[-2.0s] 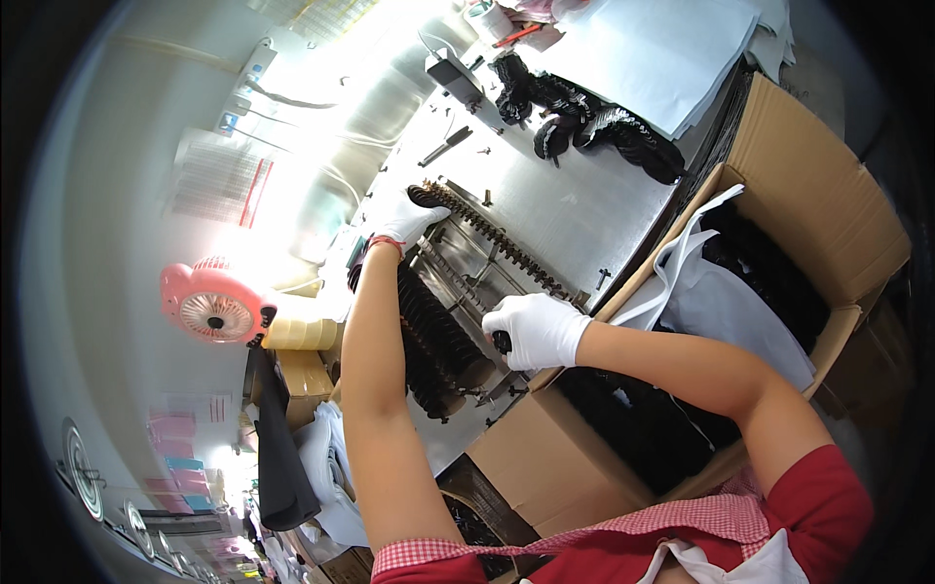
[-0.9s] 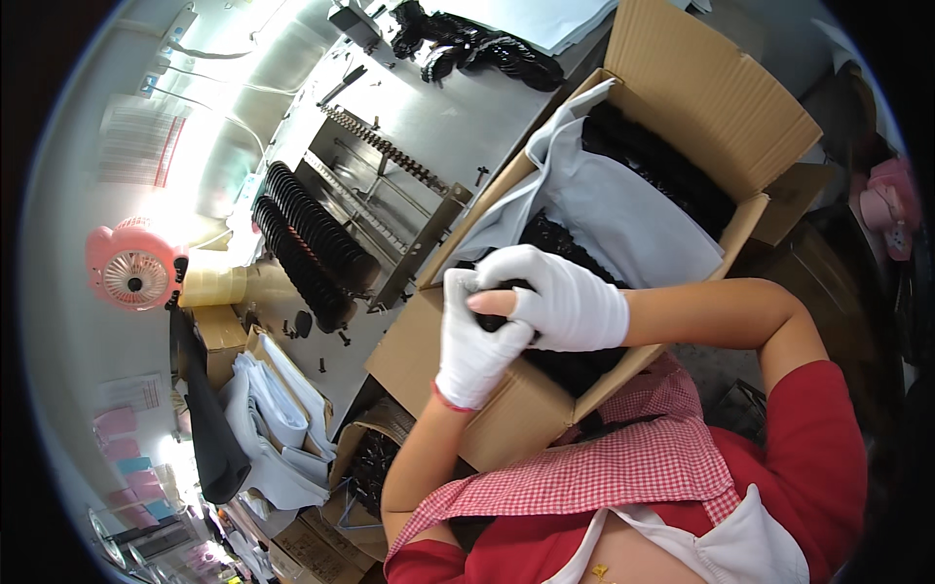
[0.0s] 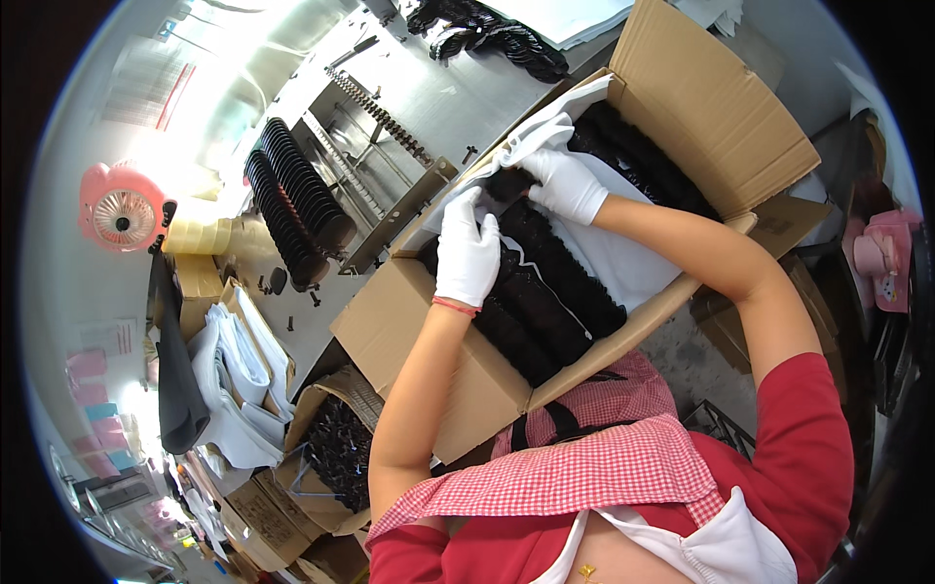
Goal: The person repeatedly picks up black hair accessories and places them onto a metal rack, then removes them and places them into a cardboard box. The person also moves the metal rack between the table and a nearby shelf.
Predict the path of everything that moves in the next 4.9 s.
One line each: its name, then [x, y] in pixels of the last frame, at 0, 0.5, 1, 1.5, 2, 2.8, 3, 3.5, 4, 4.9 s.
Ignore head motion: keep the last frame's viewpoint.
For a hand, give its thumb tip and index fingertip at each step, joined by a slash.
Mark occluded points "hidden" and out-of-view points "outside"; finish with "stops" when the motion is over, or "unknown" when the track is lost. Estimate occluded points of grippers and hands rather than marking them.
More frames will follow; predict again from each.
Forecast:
small stack of dark lenses: [278, 279] [278, 279] [278, 279] [306, 251] [279, 310] [279, 368] [284, 365] [318, 375] [354, 395] [364, 445]
left hand: [491, 217]/[475, 190] [562, 235]/[514, 187] [324, 295]/[309, 289] [336, 248]/[313, 245] [270, 310]/[266, 295] [259, 378]/[259, 352] [256, 376]/[256, 349] [301, 359]/[279, 345] [347, 383]/[345, 368] [366, 431]/[367, 426]
right hand: [524, 191]/[506, 166] [545, 193]/[532, 186] [294, 274]/[280, 271] [321, 230]/[319, 224] [258, 279]/[265, 269] [252, 337]/[259, 324] [291, 360]/[270, 330] [286, 355]/[307, 348] [332, 376]/[335, 361] [357, 442]/[356, 434]

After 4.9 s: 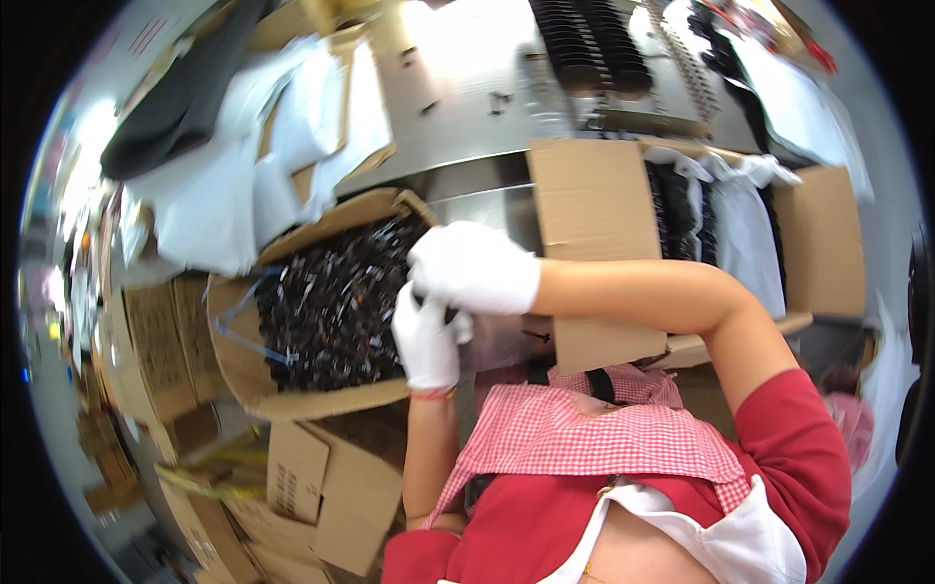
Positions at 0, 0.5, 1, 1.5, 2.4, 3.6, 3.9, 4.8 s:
small stack of dark lenses: [435, 302] [521, 272] [670, 198] [664, 200] hidden hidden hidden hidden
white paper sheet: [801, 102] [801, 102] hidden hidden [802, 130] [844, 170] [764, 246] [713, 253]
left hand: [440, 287]/[437, 281] [537, 275]/[529, 258] [660, 236]/[669, 213] [651, 227]/[661, 209] [700, 258]/[710, 209] [761, 282]/[737, 221] [696, 274]/[686, 240] [689, 236]/[663, 178]
right hand: [427, 293]/[427, 282] [554, 272]/[554, 260] [700, 244]/[701, 232] [690, 242]/[688, 232] [786, 145]/[783, 137] [836, 244]/[845, 229] [737, 311]/[737, 273] [726, 213]/[738, 183]

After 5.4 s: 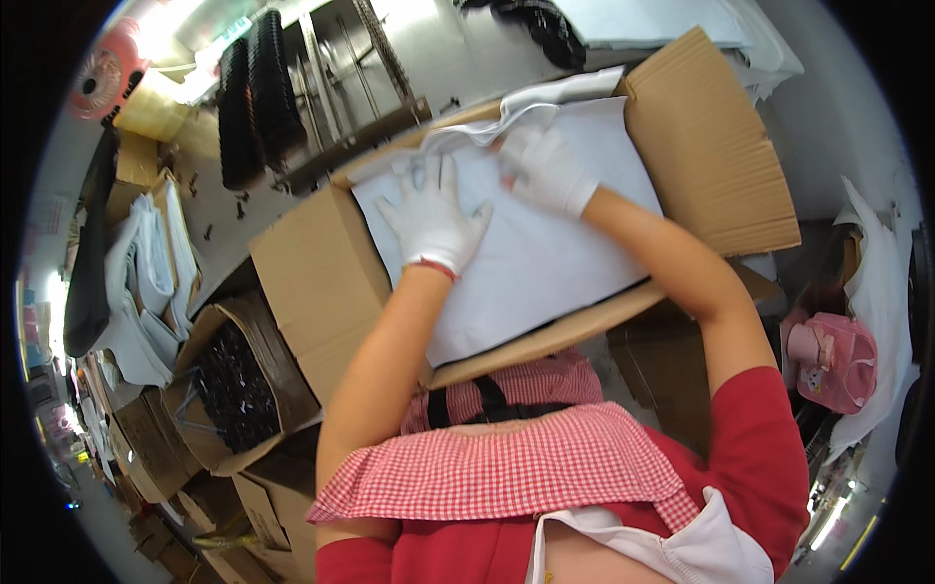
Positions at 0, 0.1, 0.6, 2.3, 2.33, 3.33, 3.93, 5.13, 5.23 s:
metal rack: [324, 91] [324, 91] [324, 91] [324, 91] [324, 91] [316, 86] [324, 85] [293, 99] [293, 99]
stack of black lenses: hidden hidden hidden [295, 125] [295, 125] [271, 88] [309, 78] [273, 61] [292, 48]
left hand: [485, 210]/[447, 160] [477, 215]/[437, 161] [512, 303]/[496, 234] [388, 226]/[385, 206] [380, 228]/[379, 208] [315, 186]/[302, 173] [365, 155]/[353, 142] [338, 150]/[340, 144] [353, 150]/[348, 138]
right hand: [516, 173]/[508, 154] [534, 148]/[535, 124] [587, 231]/[567, 178] [587, 125]/[589, 112] [564, 120]/[571, 107] [297, 115]/[262, 113] [297, 91]/[302, 49] [289, 70]/[303, 25] [292, 54]/[305, 20]

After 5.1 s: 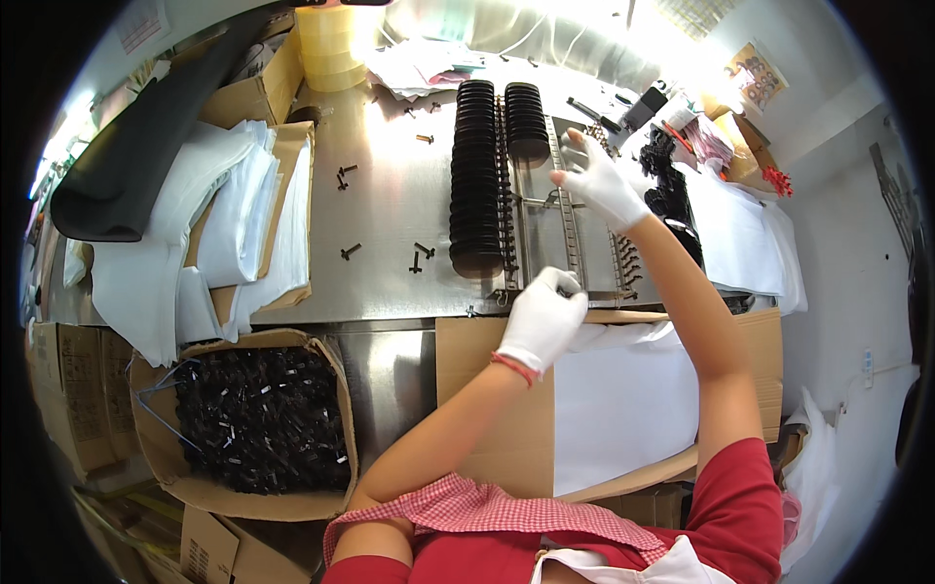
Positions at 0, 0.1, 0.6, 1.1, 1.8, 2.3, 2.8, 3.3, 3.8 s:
stack of black lenses: [529, 142] [540, 141] [526, 144] [505, 124] [544, 277] [561, 308] [548, 293] [647, 388] [686, 434]
left hand: [580, 294]/[571, 284] [581, 298]/[565, 276] [564, 311]/[565, 306] [555, 312]/[565, 296] [570, 255]/[565, 250] [553, 309]/[556, 292] [566, 298]/[562, 269] [636, 379]/[647, 361] [651, 452]/[671, 434]
right hand: [550, 172]/[569, 135] [544, 150]/[556, 121] [518, 160]/[527, 121] [505, 138]/[497, 101] [564, 179]/[555, 163] [498, 108]/[498, 84] [549, 101]/[542, 80] [635, 404]/[643, 369] [687, 441]/[683, 425]

